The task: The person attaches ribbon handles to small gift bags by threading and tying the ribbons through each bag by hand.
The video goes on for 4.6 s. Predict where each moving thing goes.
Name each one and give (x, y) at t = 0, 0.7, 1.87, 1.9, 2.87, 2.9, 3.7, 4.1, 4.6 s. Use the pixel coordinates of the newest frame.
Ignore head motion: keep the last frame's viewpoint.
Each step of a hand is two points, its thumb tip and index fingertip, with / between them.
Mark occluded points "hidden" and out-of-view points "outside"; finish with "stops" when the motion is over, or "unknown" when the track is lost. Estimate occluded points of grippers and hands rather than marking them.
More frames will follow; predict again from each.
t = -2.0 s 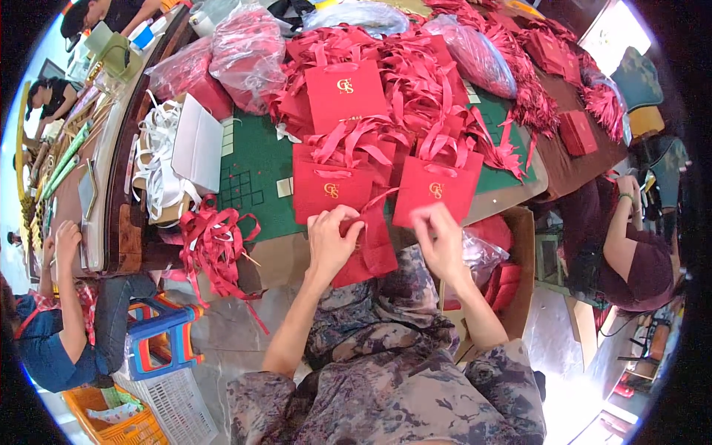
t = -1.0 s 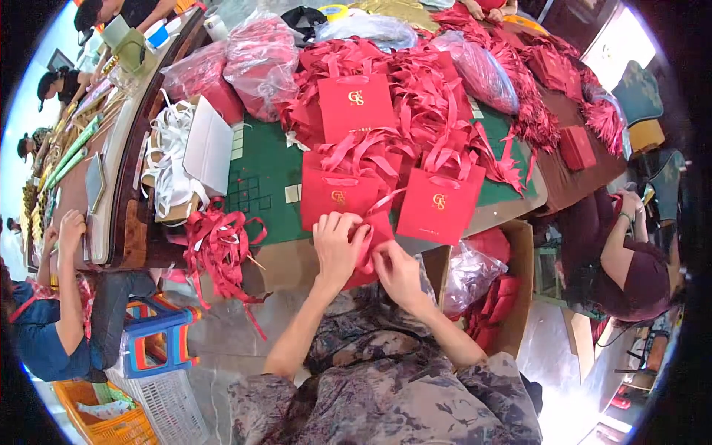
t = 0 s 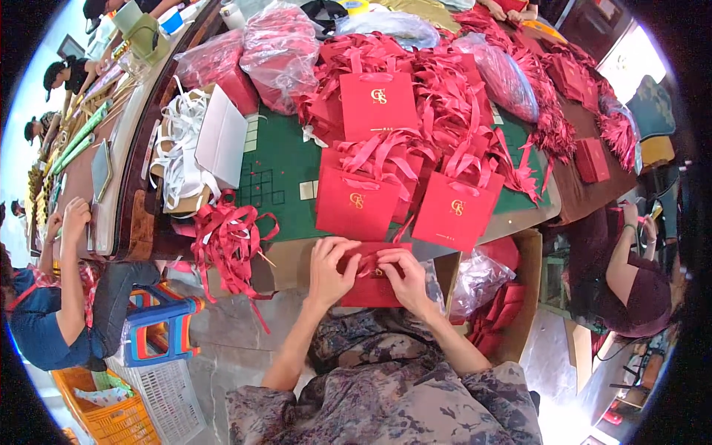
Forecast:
small red gift bag: (370, 276) (372, 275) (387, 260) (387, 259) (396, 271) (397, 271) (395, 275) stops
red ribbon handle: (395, 239) (401, 240) (406, 230) (406, 229) (382, 236) (383, 236) (396, 236) (398, 240) (398, 243)
left hand: (356, 256)/(356, 245) (358, 261)/(356, 250) (366, 257)/(367, 250) (367, 258)/(366, 250) (377, 254)/(368, 247) (377, 252)/(368, 245) (387, 242)/(386, 235) (394, 243)/(397, 236) (392, 244)/(393, 236)
right hand: (382, 263)/(382, 258) (377, 273)/(377, 266) (379, 258)/(380, 255) (380, 258)/(381, 255) (381, 228)/(381, 226) (384, 224)/(384, 223) (406, 248)/(411, 243) (402, 256)/(406, 250) (402, 246)/(403, 239)

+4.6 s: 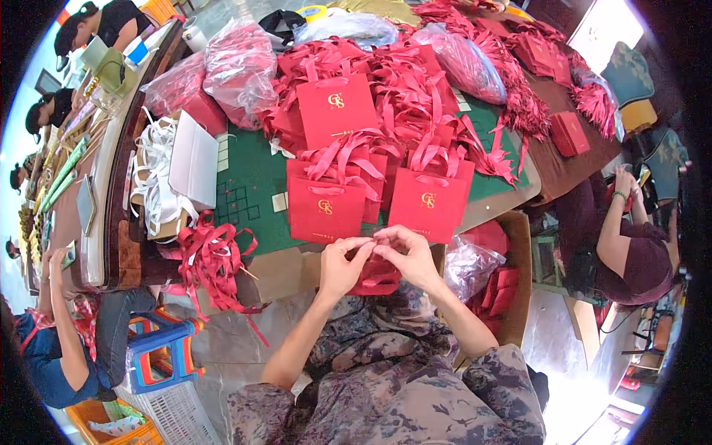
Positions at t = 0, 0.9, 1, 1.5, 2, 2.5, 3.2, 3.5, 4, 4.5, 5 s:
small red gift bag: (375, 276) (378, 275) (370, 276) (314, 264) (345, 268) (357, 273) (360, 281) (364, 280) (376, 280) stops
red ribbon handle: (374, 243) (398, 210) (390, 209) (331, 223) (354, 230) (354, 235) (344, 237) (344, 237) (354, 244) (358, 242) (361, 242)
red ribbon handle: hidden hidden hidden hidden hidden (461, 210) (385, 260) (386, 258) (390, 253) (385, 279) (388, 264)
left hand: (369, 245)/(369, 237) (364, 291)/(362, 269) (359, 295)/(356, 272) (310, 298)/(307, 278) (362, 285)/(356, 256) (363, 268)/(361, 246) (363, 254)/(356, 247) (366, 257)/(360, 248) (370, 270)/(367, 259) (368, 265)/(370, 255) (376, 263)/(375, 256)
right hand: (378, 246)/(378, 238) (411, 188)/(410, 188) (403, 190)/(401, 188) (476, 181)/(482, 170) (479, 177)/(481, 174) (456, 221)/(459, 218) (380, 286)/(372, 264) (378, 279)/(376, 260) (407, 247)/(397, 245) (393, 266)/(394, 266) (385, 265)/(390, 268)

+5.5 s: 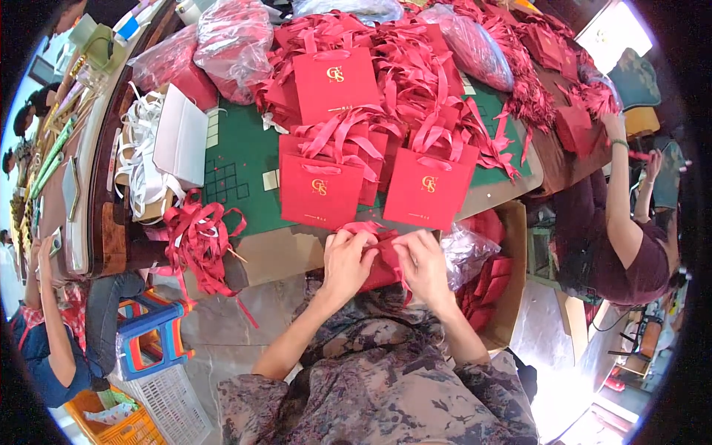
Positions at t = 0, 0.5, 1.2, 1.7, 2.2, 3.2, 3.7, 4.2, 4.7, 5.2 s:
red ribbon handle: (396, 265) (396, 265) (384, 218) (391, 218) (384, 224) (388, 226) (389, 220) (387, 222) (378, 228) (367, 230)
left hand: (375, 250)/(374, 244) (382, 255)/(382, 252) (375, 238)/(376, 231) (370, 250)/(368, 240) (360, 260)/(357, 255) (352, 257)/(359, 239) (357, 246)/(355, 242) (363, 253)/(357, 245) (365, 263)/(369, 256) (368, 244)/(359, 233)
right hand: (397, 247)/(400, 243) (390, 246)/(390, 243) (394, 275)/(387, 267) (378, 276)/(377, 270) (382, 255)/(383, 249) (372, 252)/(378, 245) (366, 256)/(369, 255) (376, 260)/(377, 246) (376, 250)/(378, 245) (370, 227)/(370, 226)

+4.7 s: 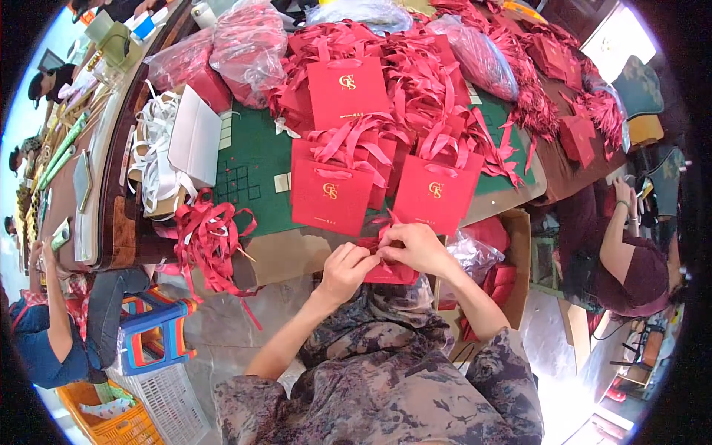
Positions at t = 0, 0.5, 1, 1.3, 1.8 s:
red ribbon handle: (385, 231) (374, 233) (372, 229) stops
left hand: (371, 265)/(375, 259) (375, 247)/(366, 236) (370, 237)/(364, 236) stops
right hand: (383, 253)/(384, 249) (377, 231)/(377, 229) (376, 216)/(383, 210) (380, 225)/(374, 215) (380, 226)/(376, 220)

